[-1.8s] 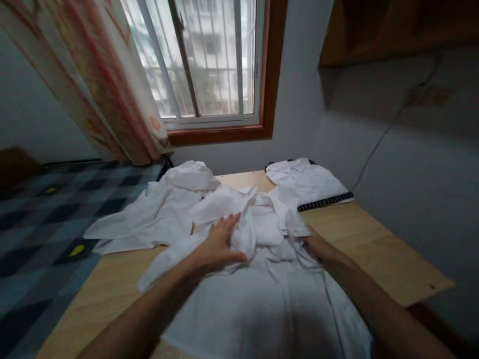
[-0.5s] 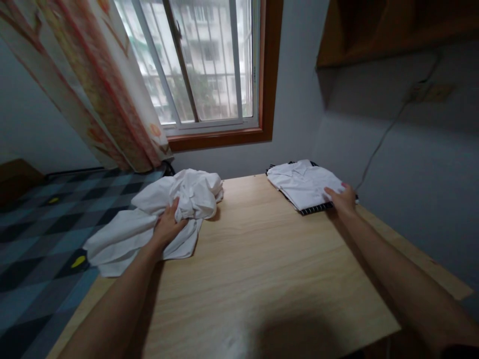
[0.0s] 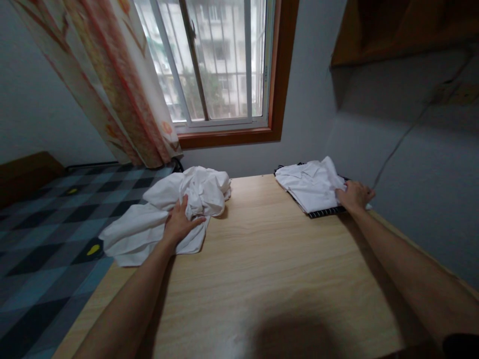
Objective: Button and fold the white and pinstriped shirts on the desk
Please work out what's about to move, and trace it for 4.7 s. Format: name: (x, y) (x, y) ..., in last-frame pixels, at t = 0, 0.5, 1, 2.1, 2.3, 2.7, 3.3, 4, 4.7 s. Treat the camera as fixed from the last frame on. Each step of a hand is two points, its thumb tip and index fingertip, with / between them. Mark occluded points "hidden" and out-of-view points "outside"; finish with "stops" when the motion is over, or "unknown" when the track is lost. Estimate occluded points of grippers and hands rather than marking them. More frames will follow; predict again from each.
white collared shirt: (311, 184) (272, 242) (275, 250) (268, 249) stops
left hand: (204, 217)/(185, 196) (205, 213)/(193, 199) (252, 251)/(262, 247) (249, 221)/(252, 221) (251, 221)/(254, 220) (257, 220)/(254, 222) (257, 216)/(259, 217) stops
right hand: (337, 189)/(342, 186) (303, 221)/(311, 223) (305, 252)/(296, 240) (259, 219)/(257, 220) (259, 221)/(258, 220) (260, 219)/(259, 220) (261, 215)/(261, 217) (262, 217)/(259, 219) (261, 216)/(259, 221)

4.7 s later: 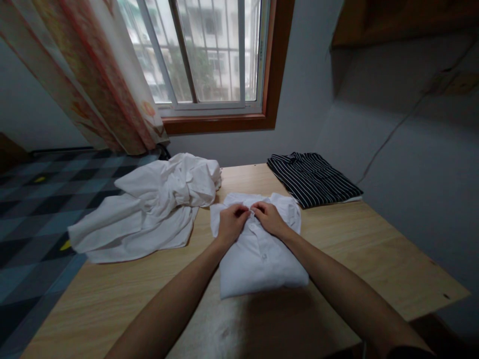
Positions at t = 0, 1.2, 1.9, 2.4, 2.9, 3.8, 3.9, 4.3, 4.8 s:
white collared shirt: (259, 243) (259, 243) (258, 243) (258, 243) (259, 241) (257, 231) stops
right hand: (252, 209)/(249, 213) (252, 209)/(252, 209) (253, 209)/(257, 208) (255, 210)/(256, 211) (270, 194)/(273, 198) (256, 214)/(253, 215) stops

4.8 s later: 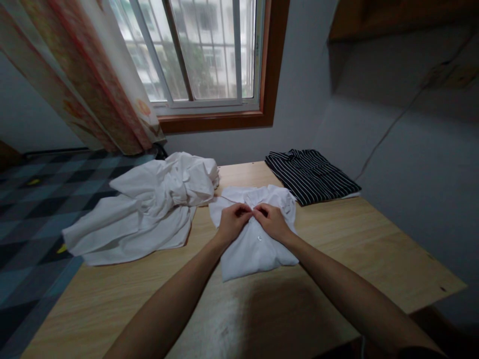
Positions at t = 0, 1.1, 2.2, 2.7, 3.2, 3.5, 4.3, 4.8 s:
white collared shirt: (255, 229) (254, 211) (253, 210) (253, 207) (254, 201) (255, 204) (257, 235) (258, 239)
left hand: (252, 214)/(251, 214) (261, 220)/(254, 221) (257, 220)/(255, 216) (258, 223)/(257, 220) (235, 204)/(232, 201) (246, 213)/(243, 213) (232, 211)/(231, 204) (259, 224)/(251, 222)
right hand: (254, 211)/(252, 214) (262, 216)/(260, 217) (259, 216)/(259, 221) (259, 218)/(259, 223) (283, 191)/(280, 196) (274, 213)/(277, 198) (279, 203)/(279, 210) (260, 216)/(261, 216)

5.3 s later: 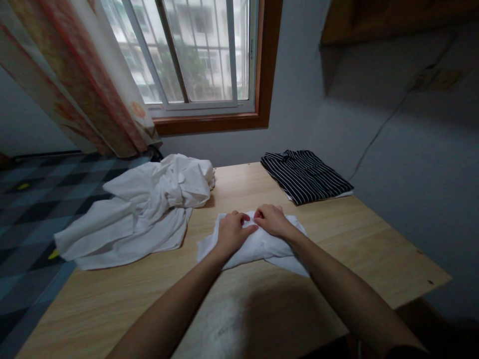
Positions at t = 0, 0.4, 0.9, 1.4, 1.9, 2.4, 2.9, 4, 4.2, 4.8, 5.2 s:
white collared shirt: (253, 240) (253, 242) (253, 241) (249, 235) (249, 214) (249, 214) (250, 213) (250, 212) (250, 212) (250, 211) (255, 209)
left hand: (255, 225)/(249, 222) (254, 219)/(251, 220) (254, 217)/(253, 217) (239, 210)/(239, 211) (251, 219)/(248, 220) (254, 223)/(252, 225) (257, 223)/(254, 223) (255, 222)/(257, 221) (255, 221)/(254, 221) (227, 202)/(216, 197) (226, 198)/(224, 199)
right hand: (256, 218)/(256, 220) (254, 216)/(256, 219) (256, 214)/(256, 217) (255, 239)/(252, 218) (259, 218)/(257, 214) (256, 222)/(257, 224) (261, 220)/(260, 223) (260, 219)/(258, 221) (258, 219)/(257, 223) (272, 205)/(274, 203) (278, 202)/(277, 200)

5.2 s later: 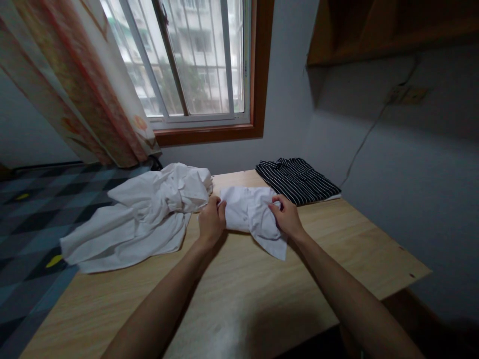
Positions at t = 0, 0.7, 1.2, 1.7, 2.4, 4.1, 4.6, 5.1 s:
white collared shirt: (250, 212) (252, 236) (249, 202) (267, 236) (245, 223) (152, 191) (149, 201) (149, 201)
black pinstriped shirt: (297, 179) (297, 179) (297, 179) (297, 179) (297, 179) (297, 179) (260, 245) (262, 254)
left hand: (223, 202)/(221, 203) (215, 204)/(207, 201) (178, 179)/(188, 181) (226, 215)/(218, 207) (191, 190)/(196, 192) (160, 211)/(154, 206) (222, 227)/(221, 211) (238, 223)/(239, 235)
right hand: (271, 205)/(270, 204) (296, 185)/(296, 186) (325, 169)/(318, 168) (307, 219)/(303, 206) (288, 207)/(291, 202) (292, 188)/(293, 190) (249, 255)/(250, 259) (247, 224)/(246, 221)

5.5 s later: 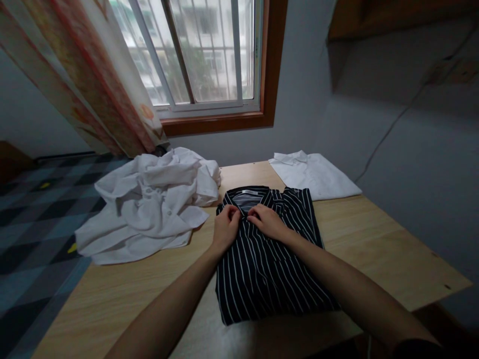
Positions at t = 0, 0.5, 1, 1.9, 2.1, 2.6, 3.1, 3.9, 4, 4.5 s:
left hand: (238, 211)/(240, 215) (236, 215)/(239, 215) (236, 217)/(237, 215) (242, 214)/(242, 213) (242, 213)/(246, 214) (243, 216)/(243, 216) (241, 214)/(241, 213) (242, 217)/(245, 216) (243, 217)/(247, 217) (245, 217)/(251, 211)
right hand: (249, 219)/(249, 219) (246, 219)/(246, 218) (246, 213)/(247, 213) (247, 213)/(245, 214) (247, 211)/(247, 211) (245, 213)/(245, 214) (245, 213)/(245, 213) (246, 214)/(246, 216) (246, 214)/(247, 215) (248, 206)/(249, 211)

